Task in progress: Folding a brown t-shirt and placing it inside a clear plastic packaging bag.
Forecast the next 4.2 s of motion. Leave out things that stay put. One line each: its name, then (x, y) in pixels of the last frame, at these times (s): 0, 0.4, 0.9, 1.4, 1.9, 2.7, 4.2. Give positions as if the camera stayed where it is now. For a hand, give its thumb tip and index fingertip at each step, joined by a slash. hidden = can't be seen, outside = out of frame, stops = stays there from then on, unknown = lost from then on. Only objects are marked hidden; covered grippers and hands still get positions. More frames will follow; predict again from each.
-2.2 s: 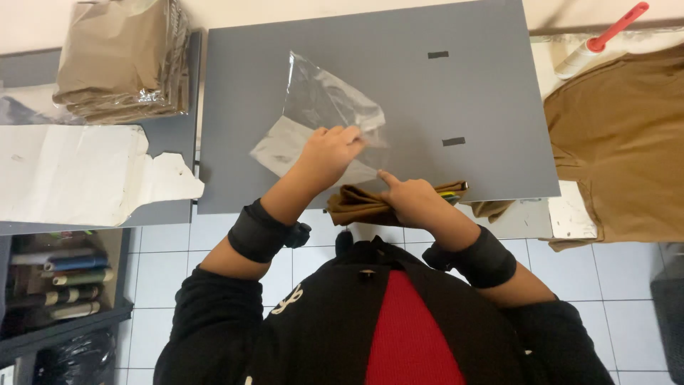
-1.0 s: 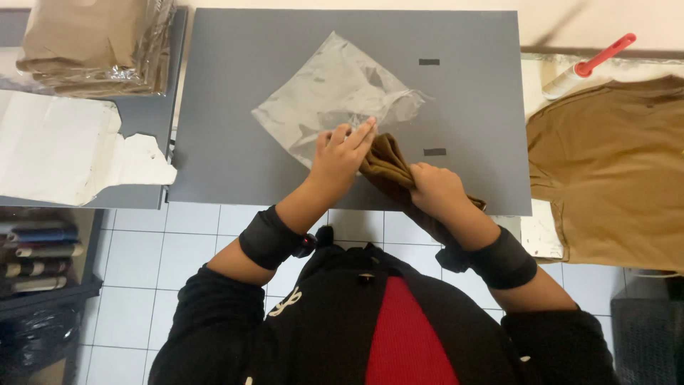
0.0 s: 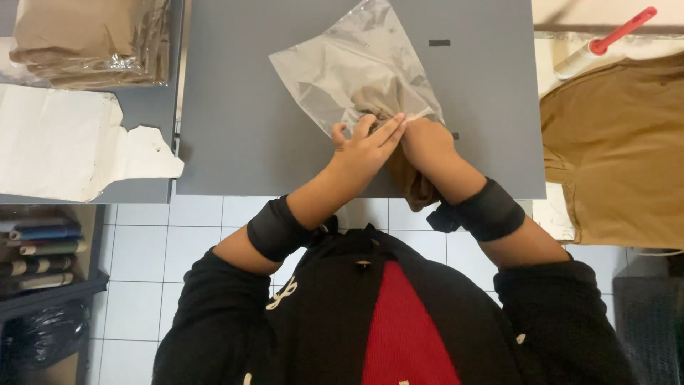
clear plastic bag: (356, 73) (352, 87) (355, 86) (356, 82) (359, 83) (367, 93) (391, 115)
folded brown t-shirt: (398, 150) (409, 150) (413, 154) (415, 149) (409, 149) (407, 155) (411, 173)
left hand: (381, 144)/(401, 123) (379, 148)/(402, 122) (378, 149)/(402, 121) (387, 161)/(403, 138) (380, 181)/(389, 157) (374, 187)/(381, 180) (358, 161)/(338, 136)
right hand: (407, 134)/(408, 136) (398, 139)/(406, 112) (412, 162)/(390, 148) (357, 144)/(343, 132) (399, 139)/(403, 108) (412, 124)/(437, 96) (466, 154)/(456, 160)

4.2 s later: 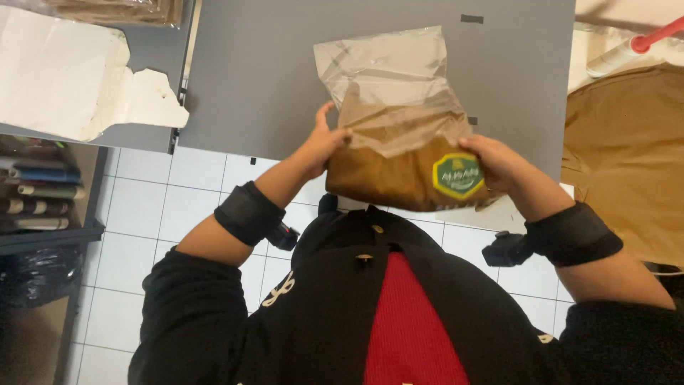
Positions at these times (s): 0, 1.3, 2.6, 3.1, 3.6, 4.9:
clear plastic bag: (390, 91) (390, 98) (410, 90) (410, 44) (392, 108) (399, 119)
folded brown t-shirt: (404, 155) (393, 96) (399, 101) (404, 45) (383, 101) (387, 121)
left hand: (351, 136)/(334, 109) (335, 110)/(328, 71) (317, 48)/(319, 41) (315, 56)/(313, 49) (381, 200)/(388, 195) (308, 136)/(301, 134)
right hand: (462, 140)/(452, 146) (477, 112)/(473, 93) (523, 68)/(516, 62) (519, 52)/(510, 44) (475, 171)/(479, 164) (469, 130)/(467, 132)

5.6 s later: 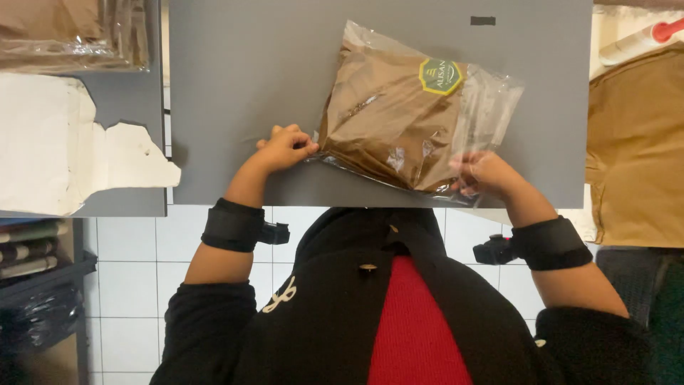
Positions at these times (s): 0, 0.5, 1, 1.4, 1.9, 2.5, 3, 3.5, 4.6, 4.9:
clear plastic bag: (411, 115) (413, 125) (393, 138) (392, 135) (394, 137) (414, 141) (420, 138) (400, 134) (384, 139) (369, 140)
folded brown t-shirt: (395, 120) (401, 135) (392, 145) (387, 142) (398, 142) (409, 146) (414, 144) (399, 141) (412, 156) (399, 154)
left hand: (317, 147)/(309, 151) (312, 155)/(301, 159) (326, 84)/(317, 78) (344, 64)/(337, 68) (340, 65)/(329, 57) (388, 88)/(384, 69) (392, 79)/(395, 65) (302, 134)/(287, 131) (338, 57)/(322, 59) (313, 50)/(306, 57)
right hand: (454, 163)/(451, 164) (457, 174)/(463, 181) (466, 118)/(467, 115) (458, 120)/(463, 121) (470, 141)/(478, 132) (455, 154)/(455, 113) (451, 162)/(443, 124) (460, 179)/(422, 170) (475, 137)/(481, 136) (463, 136)/(477, 134)

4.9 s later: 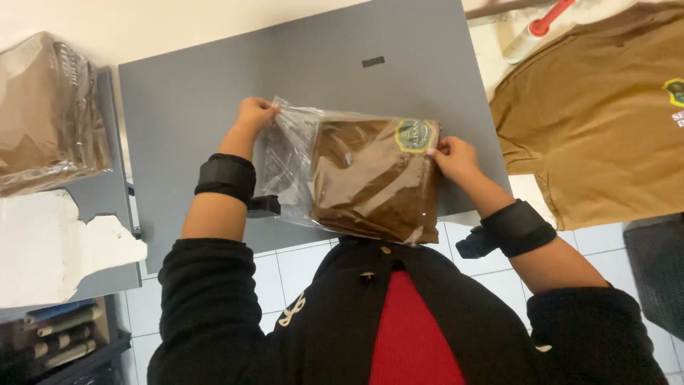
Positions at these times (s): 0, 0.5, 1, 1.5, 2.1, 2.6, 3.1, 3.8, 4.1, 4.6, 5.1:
clear plastic bag: (347, 171) (332, 147) (353, 125) (364, 123) (360, 120) (359, 118) (352, 119) (364, 111) (365, 104) (375, 101) (371, 99)
folded brown t-shirt: (376, 179) (408, 148) (423, 131) (438, 127) (438, 129) (435, 131) (435, 136) (436, 136) (422, 139) (387, 159) (384, 168)
left hand: (279, 105)/(274, 112) (256, 99)/(234, 89) (357, 190)/(356, 158) (378, 192)/(368, 157) (379, 188)/(380, 159) (370, 181)/(379, 175) (373, 179)/(379, 174) (373, 178)/(378, 167) (345, 172)/(356, 156) (325, 180)/(305, 162) (328, 180)/(322, 176)
right hand: (429, 150)/(443, 145) (453, 140)/(467, 127) (433, 178)/(409, 160) (426, 180)/(399, 174) (409, 183)/(383, 181) (426, 133)/(407, 106) (410, 115)/(399, 81) (452, 120)/(438, 90) (481, 133)/(476, 104) (467, 178)/(463, 172) (440, 154)/(444, 146)

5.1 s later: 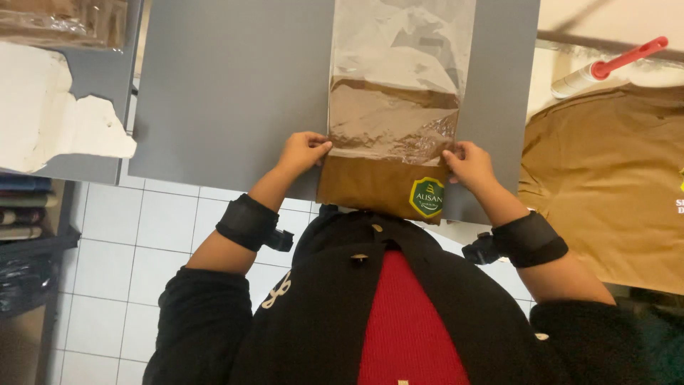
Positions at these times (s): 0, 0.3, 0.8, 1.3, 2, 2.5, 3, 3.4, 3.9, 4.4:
clear plastic bag: (398, 73) (386, 88) (371, 130) (371, 140) (376, 145) (374, 154) (369, 147) (378, 146) (385, 41) (369, 143)
folded brown t-shirt: (388, 148) (379, 156) (367, 165) (368, 164) (371, 166) (370, 169) (368, 151) (378, 148) (384, 43) (370, 132)
left hand: (329, 142)/(323, 137) (318, 164)/(314, 165) (300, 205)/(294, 204) (296, 205)/(291, 195) (317, 174)/(312, 170) (310, 194)/(308, 180) (307, 172)/(296, 142) (284, 84)/(309, 88) outside (302, 203)/(313, 192)
right hand: (446, 151)/(452, 146) (438, 175)/(439, 182) (421, 220)/(425, 231) (423, 226)/(424, 231) (419, 215)/(427, 207) (415, 233)/(418, 225) (433, 211)/(446, 187) (507, 149)/(487, 149) (528, 43)/(515, 43) (418, 220)/(415, 209)

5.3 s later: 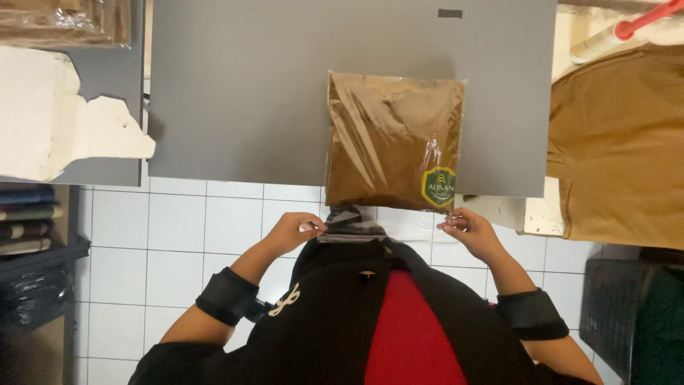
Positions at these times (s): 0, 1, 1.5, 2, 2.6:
clear plastic bag: (393, 152) (371, 132) (373, 128) (380, 120) (380, 122)
folded brown t-shirt: (393, 142) (370, 123) (373, 126) (380, 120) (380, 122)
left hand: (319, 231)/(324, 227) (314, 179)/(321, 188) (317, 178)/(321, 193) (320, 165)/(313, 154) (319, 167)/(306, 151)
right hand: (446, 227)/(448, 219) (436, 181)/(432, 174) (443, 168)/(435, 174) (444, 164)/(437, 164) (441, 170)/(460, 157)

